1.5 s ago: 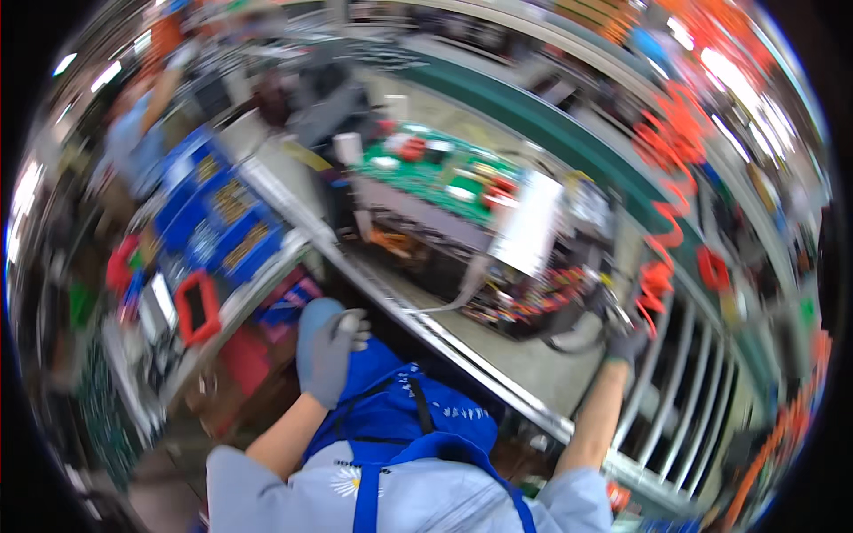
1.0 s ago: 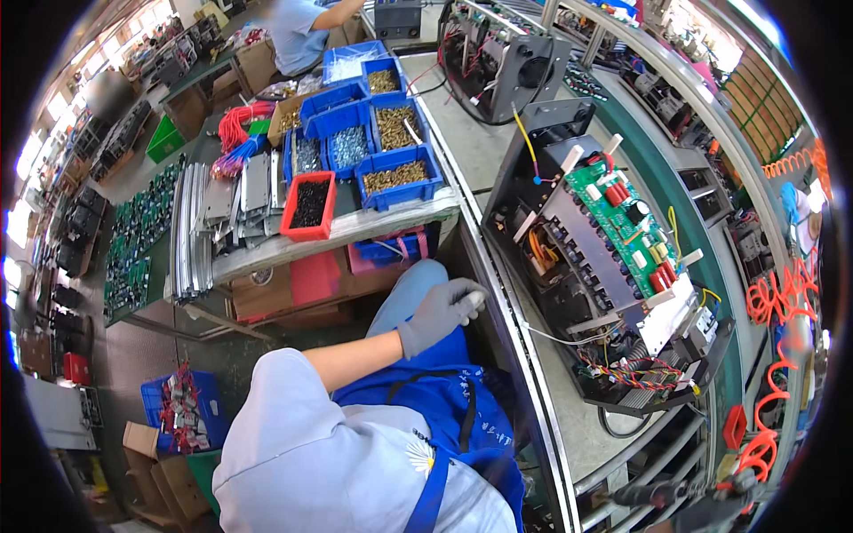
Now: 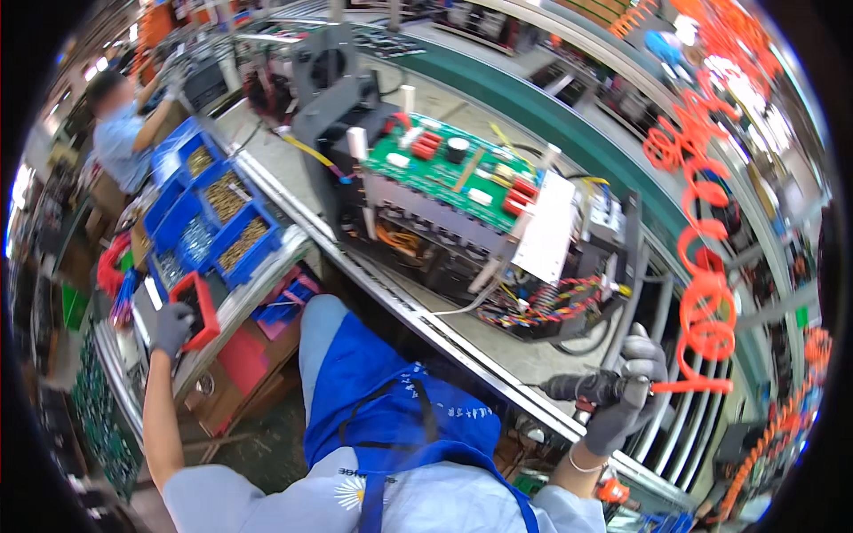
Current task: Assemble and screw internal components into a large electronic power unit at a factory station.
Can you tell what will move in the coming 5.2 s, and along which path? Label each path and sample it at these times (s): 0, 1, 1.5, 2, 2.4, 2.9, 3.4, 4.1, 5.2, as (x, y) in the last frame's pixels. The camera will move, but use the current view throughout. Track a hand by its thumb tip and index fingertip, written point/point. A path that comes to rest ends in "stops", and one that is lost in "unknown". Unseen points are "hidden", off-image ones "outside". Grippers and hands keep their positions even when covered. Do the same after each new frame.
grey pneumatic screwdriver: (594, 388) (600, 394) (641, 430) (634, 438) (646, 429) (704, 341) (687, 212) (621, 147) (659, 407)
left hand: (189, 320)/(191, 316) (169, 303)/(174, 296) (403, 335)/(421, 327) (464, 317)/(485, 331) (481, 316)/(497, 328) (523, 272)/(529, 294) (551, 266)/(547, 282) (543, 266)/(545, 284) (482, 296)/(496, 314)
right hand: (647, 375)/(633, 368) (581, 381)/(618, 353) (626, 427)/(659, 369) (622, 458)/(693, 388) (634, 447)/(701, 375) (714, 339)/(751, 240) (663, 191)/(657, 142) (603, 119)/(600, 100) (645, 410)/(708, 325)

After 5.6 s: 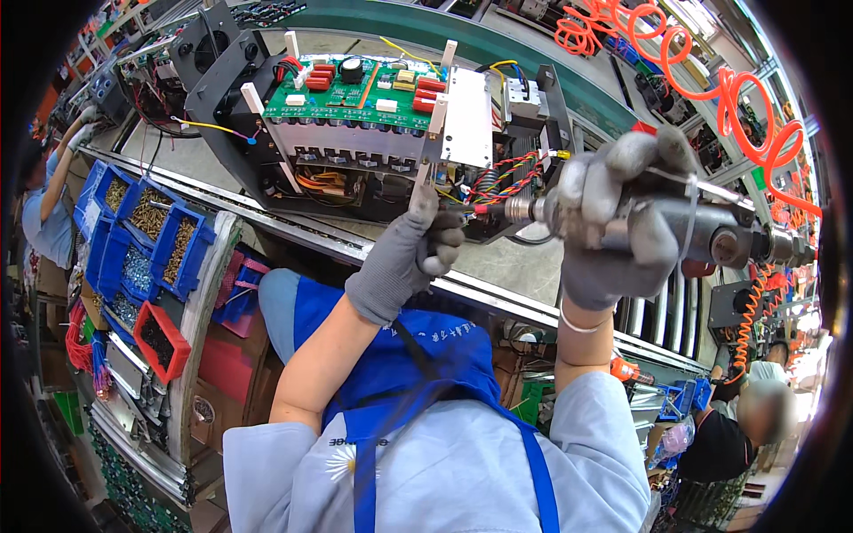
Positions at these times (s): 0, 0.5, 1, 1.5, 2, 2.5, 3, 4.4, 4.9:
grey pneumatic screwdriver: (646, 224) (638, 89) (557, 36) (533, 32) (548, 42) (599, 237) (483, 258) (565, 2) outside
left hand: (416, 196)/(454, 217) (376, 228)/(389, 210) (393, 215)/(413, 217) (455, 163)/(462, 186) (410, 211)/(425, 187) (386, 249)/(403, 236) (373, 269)/(392, 270) (365, 277)/(379, 260) (348, 281)/(365, 283)
right hand: (657, 216)/(681, 115) (608, 66)/(588, 43) outside outside/(509, 1) (531, 3)/(525, 6) (561, 228)/(560, 165) (505, 256)/(490, 199) outside outside

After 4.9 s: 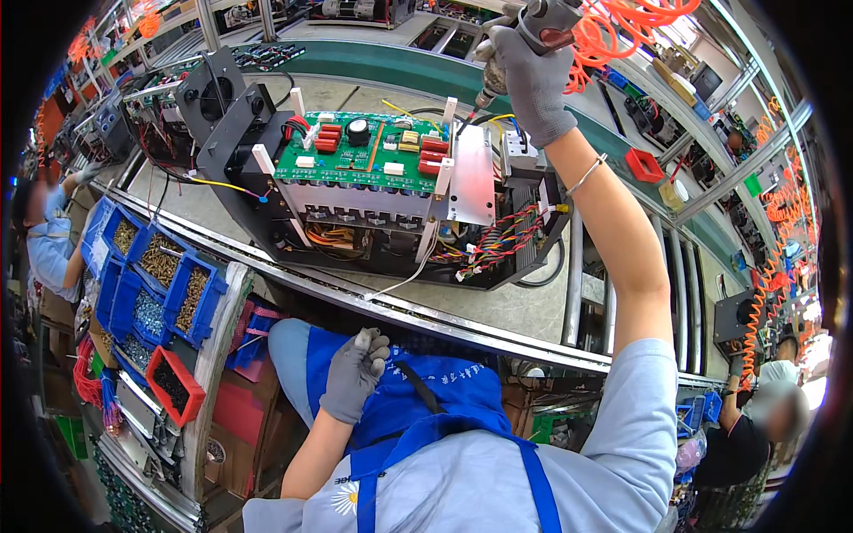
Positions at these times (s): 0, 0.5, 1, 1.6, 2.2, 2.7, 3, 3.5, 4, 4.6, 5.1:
grey pneumatic screwdriver: (526, 37) (488, 43) (551, 31) (657, 272) (663, 260) (656, 214) (586, 64) (548, 51) (528, 43) hidden hidden
left hand: (360, 333)/(376, 333) (373, 330)/(390, 329) (394, 284)/(409, 269) (426, 239)/(447, 244) (435, 236)/(460, 241) (437, 210)/(480, 221) (431, 266)/(465, 276) (396, 306)/(417, 305) (389, 313)/(409, 313) (264, 368)/(274, 357) (221, 376)/(222, 364)
right hand: (499, 31)/(497, 32) (473, 17)/(473, 20) (562, 15)/(539, 9) (660, 262)/(680, 160) (664, 260)/(678, 153) (664, 187)/(664, 99) (551, 53)/(545, 48) (519, 39)/(519, 30) (527, 6)/(525, 11) (564, 196)/(558, 191) (529, 219)/(528, 202)

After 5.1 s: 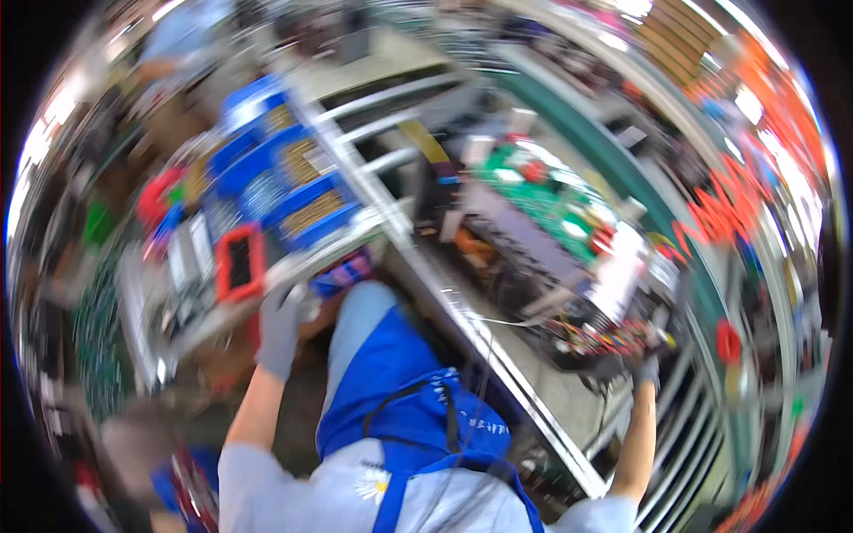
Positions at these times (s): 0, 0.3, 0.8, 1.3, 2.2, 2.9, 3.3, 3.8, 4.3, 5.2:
small green circuit board: (104, 394) (104, 394) (104, 394) (119, 379) (82, 368) (440, 266) (545, 321) (655, 326) (627, 280) (617, 277)
left hand: (294, 292)/(301, 283) (321, 276)/(330, 271) (136, 372)/(130, 368) (121, 401)/(133, 412) (90, 395)/(90, 386) (405, 331)/(380, 274) (498, 364)/(505, 294) (523, 223)/(552, 241) (459, 290)/(485, 289) (450, 296)/(472, 294)
right hand: (616, 331)/(623, 317) (682, 322)/(689, 305) (541, 385)/(549, 342) (426, 351)/(419, 323) (282, 334)/(267, 307) (462, 305)/(492, 260) (577, 358)/(583, 331) (666, 320)/(675, 277) (643, 265)/(641, 268) (630, 254)/(633, 260)

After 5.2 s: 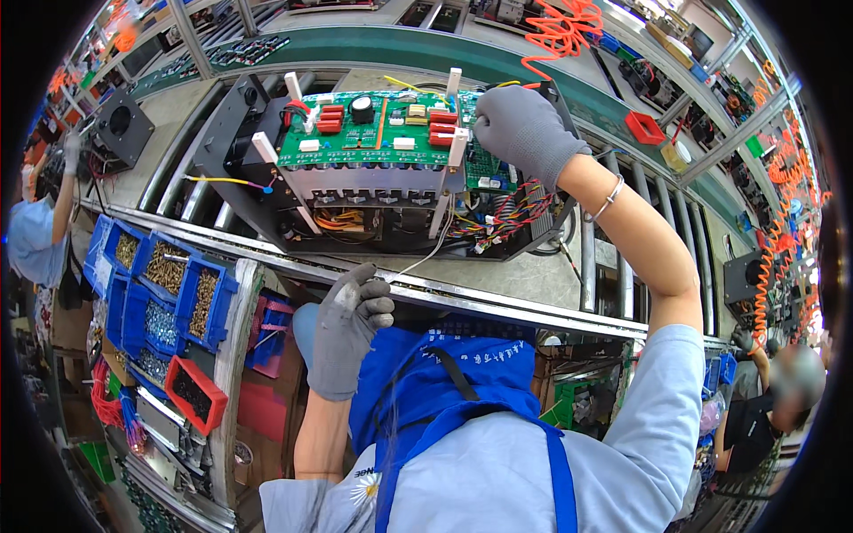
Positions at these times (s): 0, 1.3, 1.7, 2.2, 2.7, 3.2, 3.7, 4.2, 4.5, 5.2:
orange and black electric drill: (651, 362) (651, 362) (651, 362) (653, 361) (656, 353) (744, 369) (714, 342) (711, 143) (624, 72) (558, 53)
left hand: (344, 289)/(366, 268) (146, 228)/(147, 233) (291, 173)/(295, 172) (225, 171)/(231, 160) (226, 249)/(229, 227) (485, 274)/(503, 272) (447, 235)/(469, 243) (446, 200)/(467, 208) (471, 202)/(476, 204) (480, 188)/(484, 194)
right hand: (485, 120)/(493, 123) (664, 265)/(666, 244) (707, 375)/(711, 373) (652, 365)/(658, 349) (643, 363)/(652, 339) (761, 403)/(777, 345) (761, 366)/(780, 256) (795, 122)/(740, 82) outside unknown

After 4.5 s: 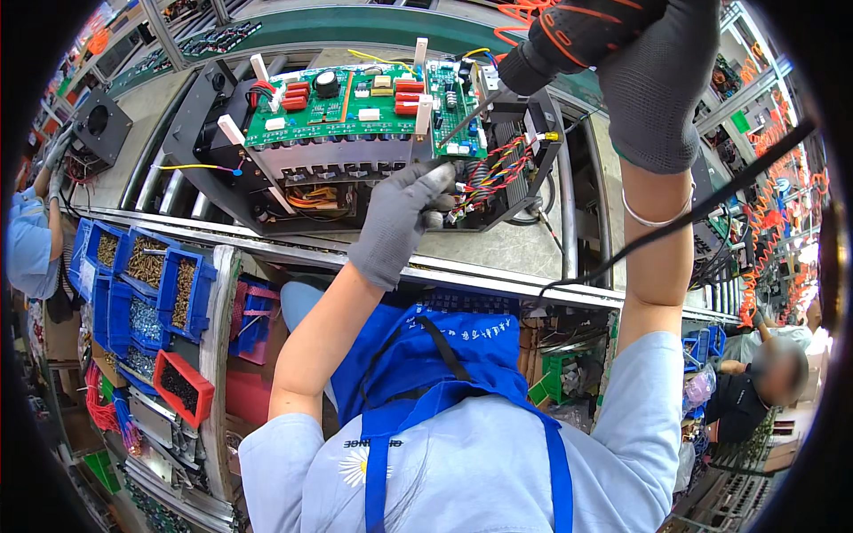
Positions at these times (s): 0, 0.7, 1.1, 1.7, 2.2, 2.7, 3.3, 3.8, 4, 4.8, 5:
orange and black electric drill: (593, 27) (527, 14) (505, 13) (685, 241) (680, 251) (707, 185) (677, 54) (638, 36) (639, 46) (660, 25) (705, 130)
left hand: (442, 168)/(448, 170) (451, 154)/(456, 160) (443, 161)/(450, 160) (408, 205)/(434, 211) (400, 210)/(420, 219) (406, 151)/(444, 183) (434, 64)/(439, 58) (424, 64)/(425, 61) (429, 63)/(431, 61) (380, 12)/(396, 7) (344, 159)/(368, 149)

